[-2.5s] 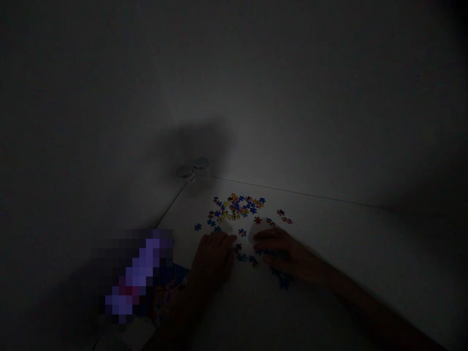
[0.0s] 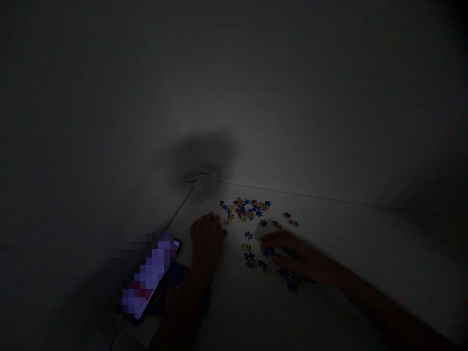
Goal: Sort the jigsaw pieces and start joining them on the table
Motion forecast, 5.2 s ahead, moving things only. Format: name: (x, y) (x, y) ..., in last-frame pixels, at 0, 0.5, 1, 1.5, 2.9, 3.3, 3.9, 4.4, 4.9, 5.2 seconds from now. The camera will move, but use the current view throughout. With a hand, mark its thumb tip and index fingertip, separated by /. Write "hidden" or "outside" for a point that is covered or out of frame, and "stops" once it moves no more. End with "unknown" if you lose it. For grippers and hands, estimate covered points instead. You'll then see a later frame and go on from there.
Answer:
yellow and red jigsaw piece: hidden hidden hidden hidden hidden (238, 224) (240, 226) (249, 229) (251, 237) (254, 241)
left hand: (218, 227)/(220, 219) (229, 240)/(233, 231) (230, 251)/(243, 249) (239, 252)/(248, 247) (236, 242)/(242, 228) (226, 236)/(234, 221) (229, 235)/(238, 226) (236, 240)/(247, 233) (236, 242)/(247, 233) (241, 249)/(253, 244)
right hand: (273, 261)/(262, 250) (273, 262)/(262, 250) (272, 263)/(261, 249) (273, 253)/(264, 244) (262, 246)/(253, 234) (263, 246)/(254, 233) (263, 246)/(253, 234) (261, 247)/(252, 229) (260, 251)/(252, 238) (267, 240)/(258, 231)

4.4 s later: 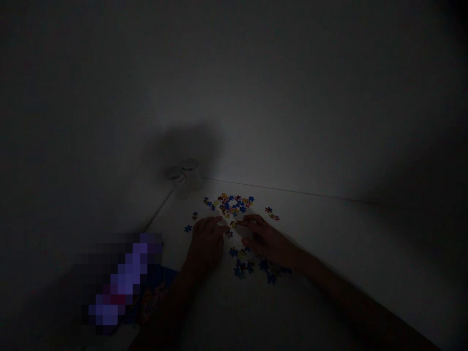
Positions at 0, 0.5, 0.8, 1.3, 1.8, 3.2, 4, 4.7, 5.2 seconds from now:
yellow and red jigsaw piece: (232, 224) (233, 232) (237, 236) hidden hidden hidden hidden hidden hidden
yellow patterned jigsaw piece: hidden hidden hidden hidden (227, 219) hidden (239, 233) stops
left hand: (218, 236)/(230, 228) (219, 238)/(230, 229) (223, 245)/(235, 239) (229, 242)/(237, 237) (226, 233)/(232, 225) (233, 243)/(239, 236) (232, 246)/(241, 235) (219, 228)/(224, 216) (226, 230)/(229, 215)
right hand: (243, 241)/(235, 225) (242, 246)/(234, 234) (248, 234)/(241, 226) (250, 231)/(245, 228) (248, 236)/(243, 234) stops

